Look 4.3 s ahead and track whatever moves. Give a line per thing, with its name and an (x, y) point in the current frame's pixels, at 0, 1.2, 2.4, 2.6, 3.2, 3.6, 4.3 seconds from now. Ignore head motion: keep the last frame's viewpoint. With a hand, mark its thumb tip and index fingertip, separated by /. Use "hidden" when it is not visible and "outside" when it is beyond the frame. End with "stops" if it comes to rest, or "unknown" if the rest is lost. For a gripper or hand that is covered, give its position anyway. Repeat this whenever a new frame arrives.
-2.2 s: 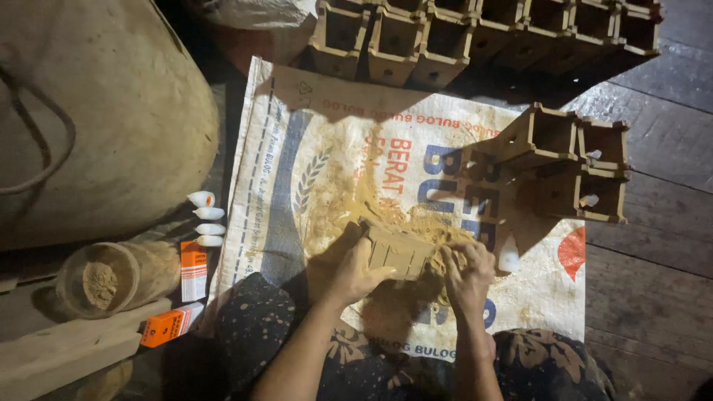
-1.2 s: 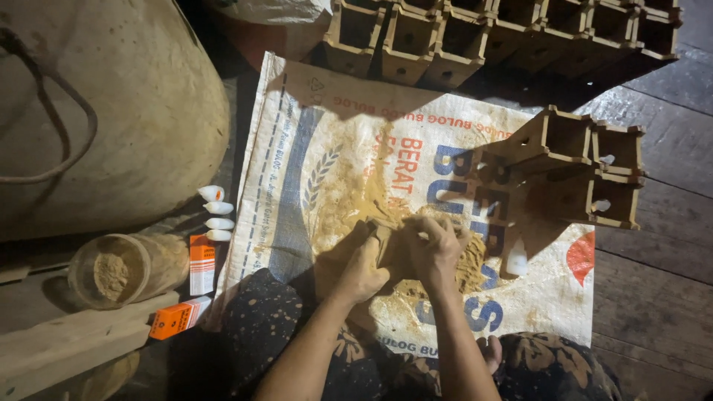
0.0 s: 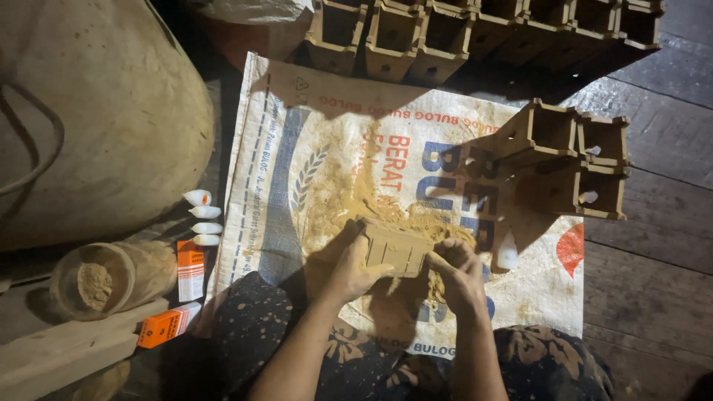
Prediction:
right hand: (427, 254)/(443, 245) (447, 271)/(449, 266) (414, 251)/(431, 238) (416, 245)/(431, 236) (413, 245)/(428, 235) (432, 248)/(440, 234) (419, 242)/(420, 244)

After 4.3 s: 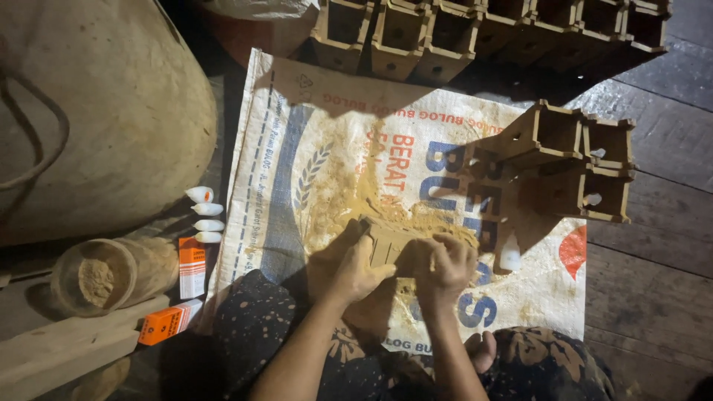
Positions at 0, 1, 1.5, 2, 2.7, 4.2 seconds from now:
right hand: (422, 241)/(423, 243) (409, 259)/(415, 244) (436, 263)/(437, 266) (429, 245)/(430, 249) (397, 256)/(398, 246) (438, 270)/(436, 269)

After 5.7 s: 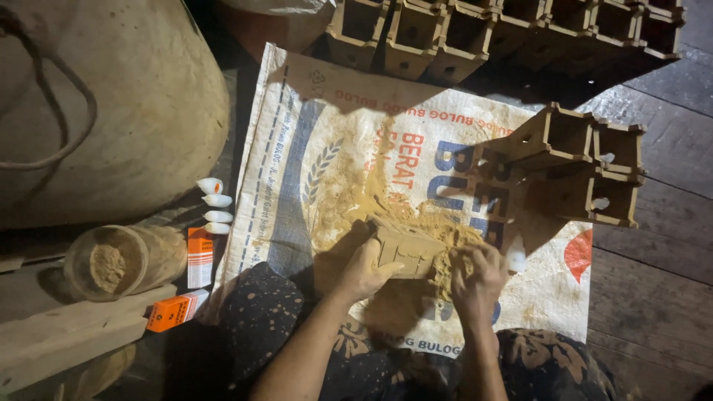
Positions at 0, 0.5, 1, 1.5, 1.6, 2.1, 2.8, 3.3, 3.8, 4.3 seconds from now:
small white glue bottle: (516, 255) (516, 255) (516, 255) (516, 255) (513, 250) (520, 257) (423, 262) (399, 255) (393, 256) (392, 257)
left hand: (405, 266)/(391, 261) (392, 265)/(387, 265) (384, 266)/(384, 263) (402, 267)/(394, 262) (402, 265)/(389, 260) (400, 259)/(390, 255) (364, 232)/(395, 253) (363, 234)/(385, 245) (361, 235)/(392, 225) (363, 237)/(393, 235)
right hand: (455, 253)/(457, 255) (409, 230)/(414, 225) (411, 223)/(408, 223) (481, 230)/(490, 229) (505, 244)/(522, 241) (501, 257)/(519, 256) (422, 273)/(433, 260) (403, 264)/(411, 249) (397, 262)/(406, 249) (396, 259)/(405, 250)

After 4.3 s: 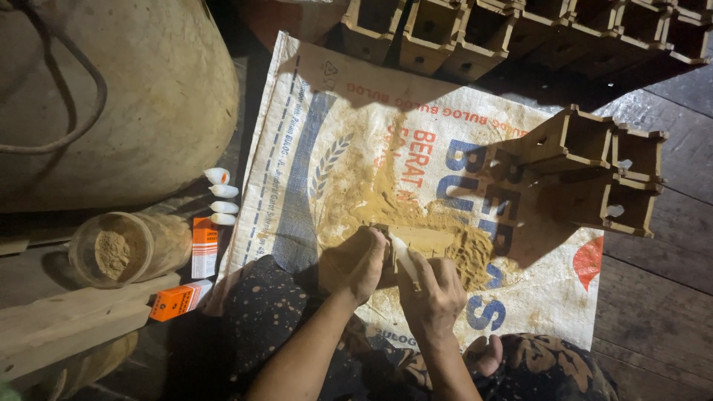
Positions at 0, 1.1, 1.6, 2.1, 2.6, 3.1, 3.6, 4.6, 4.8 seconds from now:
small white glue bottle: (404, 257) (407, 258) (412, 259) (419, 260) (423, 259) (428, 260) (433, 260) (448, 263) (450, 263)
left hand: (372, 235)/(401, 234) (374, 236)/(410, 238) (378, 236)/(408, 238) (378, 234)/(397, 223) (379, 235)/(394, 259) (378, 234)/(409, 231) (379, 235)/(414, 242) (379, 236)/(413, 248) (378, 236)/(413, 242)
right hand: (404, 259)/(414, 250) (409, 262)/(417, 253) (412, 263)/(420, 255) (417, 263)/(427, 255) (422, 264)/(433, 256) (426, 265)/(437, 260) (433, 263)/(444, 259) (446, 263)/(456, 260) (450, 264)/(459, 259)

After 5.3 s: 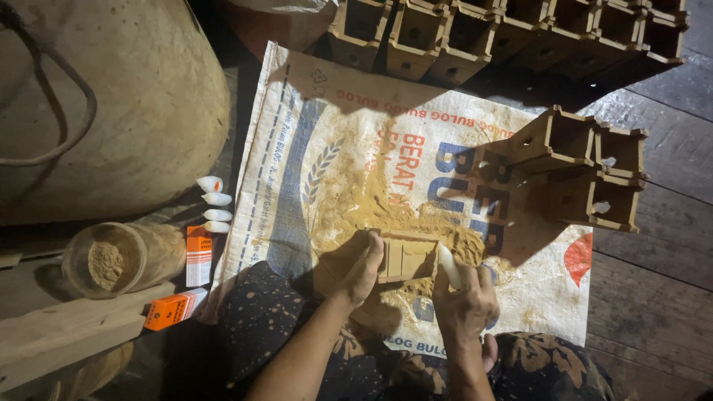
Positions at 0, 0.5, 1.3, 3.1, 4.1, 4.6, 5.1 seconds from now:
small grooved wooden box: (408, 255) (410, 255) (407, 254) (410, 240) (387, 228) (393, 238) (406, 252)
small white glue bottle: (448, 263) (462, 265) (465, 259) (526, 267) stops
left hand: (373, 238)/(404, 237) (373, 237)/(409, 249) (385, 225)/(374, 226) (389, 242)/(390, 222) (383, 225)/(368, 242) (392, 248)/(362, 246) (404, 268)/(385, 263)
right hand: (448, 264)/(457, 260) (461, 267)/(471, 264) (459, 265)/(468, 256) (428, 270)/(438, 261) (458, 257)/(466, 250) (435, 265)/(439, 262) (436, 262)/(442, 255)

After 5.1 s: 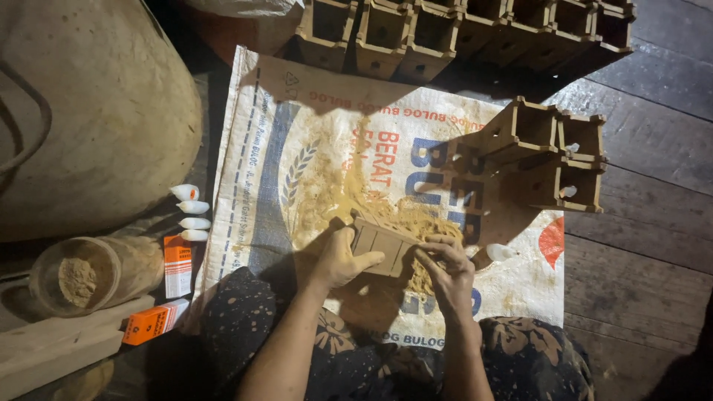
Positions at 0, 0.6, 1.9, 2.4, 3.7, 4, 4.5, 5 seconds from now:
left hand: (383, 260)/(364, 257) (385, 261)/(363, 257) (383, 269)/(364, 262) (385, 265)/(364, 258) (388, 271)/(370, 265) (388, 270)/(374, 263) (386, 259)/(370, 254) (387, 268)/(379, 257)
right hand: (413, 253)/(418, 245) (412, 255)/(421, 243) (404, 266)/(416, 247) (405, 253)/(419, 238) (405, 251)/(417, 246) (401, 254)/(416, 243) (424, 254)/(427, 252) (410, 248)/(414, 249)

